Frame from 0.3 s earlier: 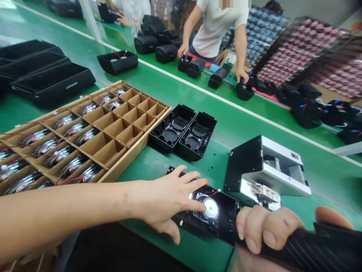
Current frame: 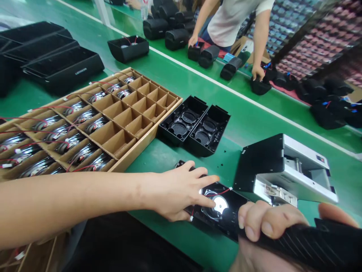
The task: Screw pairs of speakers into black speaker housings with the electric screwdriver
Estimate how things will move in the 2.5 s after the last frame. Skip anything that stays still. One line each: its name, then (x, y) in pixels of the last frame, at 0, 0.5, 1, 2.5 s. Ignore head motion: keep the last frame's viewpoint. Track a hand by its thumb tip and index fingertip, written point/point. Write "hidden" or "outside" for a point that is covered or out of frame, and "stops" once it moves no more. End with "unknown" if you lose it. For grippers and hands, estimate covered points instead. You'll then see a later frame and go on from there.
black electric screwdriver: (300, 243) (289, 237) (280, 234) outside
left hand: (191, 217)/(215, 206) (191, 217)/(216, 205) (193, 217)/(215, 205) (187, 191)/(201, 200)
right hand: (327, 245)/(319, 216) (354, 265)/(308, 210) (306, 240)/(285, 205) unknown

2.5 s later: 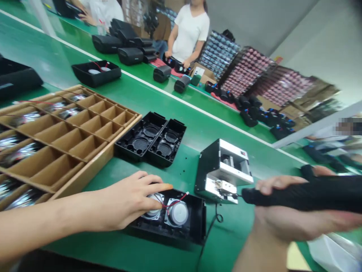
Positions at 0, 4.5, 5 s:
left hand: (147, 207)/(162, 212) (176, 242)/(166, 239) (174, 246)/(162, 235)

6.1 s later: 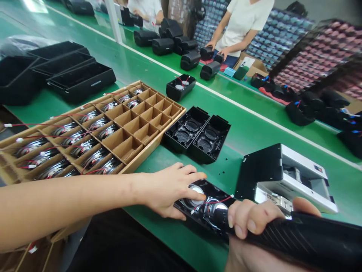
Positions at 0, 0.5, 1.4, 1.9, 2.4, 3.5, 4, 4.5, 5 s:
black electric screwdriver: (291, 234) (277, 229) (268, 239) (281, 251) outside outside outside (327, 240) (237, 195)
left hand: (183, 219)/(204, 200) (184, 220)/(203, 200) (185, 221)/(203, 200) (184, 222)/(201, 202) (168, 211)/(201, 197) (167, 207)/(200, 196) (167, 211)/(200, 196) (171, 216)/(197, 197) (172, 217)/(196, 196)
right hand: outside/(303, 203) (338, 271)/(292, 201) (266, 216)/(237, 239) (262, 220)/(232, 235) unknown

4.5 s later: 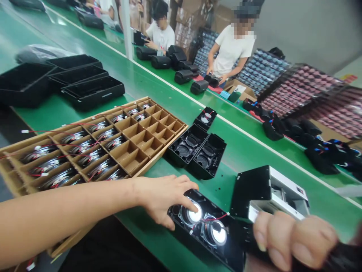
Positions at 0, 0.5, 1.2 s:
black electric screwdriver: (305, 253) (237, 212) (227, 209)
right hand: (347, 267)/(297, 233) (267, 216)/(237, 183) (252, 232)/(218, 184)

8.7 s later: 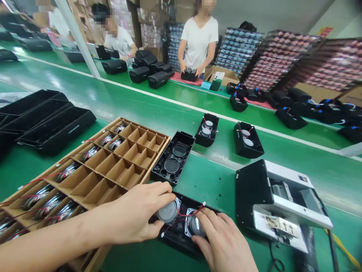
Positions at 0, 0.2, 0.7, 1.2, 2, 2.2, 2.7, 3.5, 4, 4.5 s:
black electric screwdriver: (308, 246) (308, 246) (308, 246) (308, 246) (308, 246) (308, 246) (308, 246) (307, 253) (337, 265) outside
round silver speaker with red wire: (168, 210) (168, 213) (176, 214) (176, 212) (177, 213) (176, 214) (175, 214) hidden hidden hidden
round silver speaker with red wire: (197, 225) (198, 225) (198, 223) (198, 223) (198, 224) (198, 224) (198, 224) (211, 242) stops
left hand: (158, 218)/(174, 208) (159, 220)/(173, 214) (171, 224)/(175, 216) (168, 217)/(174, 214) (172, 221)/(178, 213) (172, 222)/(179, 212) (169, 222)/(178, 211) (173, 231)/(205, 221) (175, 236)/(206, 223) (188, 260)/(218, 245)
right hand: (199, 230)/(196, 215) (198, 230)/(197, 213) (200, 231)/(199, 214) (204, 231)/(200, 215) (206, 228)/(201, 215) (205, 229)/(200, 215) (202, 231)/(198, 215) (310, 246)/(314, 244) (331, 240)/(328, 242) unknown

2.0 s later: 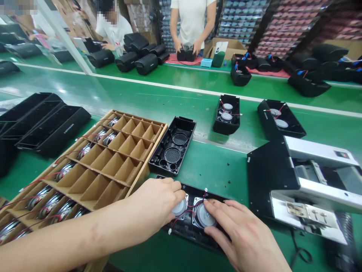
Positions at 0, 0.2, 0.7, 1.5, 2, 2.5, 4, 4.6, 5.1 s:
black electric screwdriver: (346, 242) (346, 242) (346, 242) (342, 242) outside hidden outside (333, 190) (319, 192)
round silver speaker with red wire: (179, 205) (179, 205) (178, 205) hidden hidden hidden hidden (198, 218) (198, 218)
round silver speaker with red wire: (205, 214) (205, 214) (205, 214) (220, 232) stops
left hand: (175, 213)/(181, 204) (175, 214)/(181, 203) (172, 214)/(182, 202) (177, 223)/(211, 212) (179, 228)/(212, 214) (194, 252)/(227, 237) (200, 257)/(227, 232) (198, 247)/(225, 232) (201, 247)/(227, 232)
right hand: (211, 221)/(205, 206) (210, 222)/(204, 206) (207, 225)/(202, 206) (348, 235)/(351, 231) outside unknown

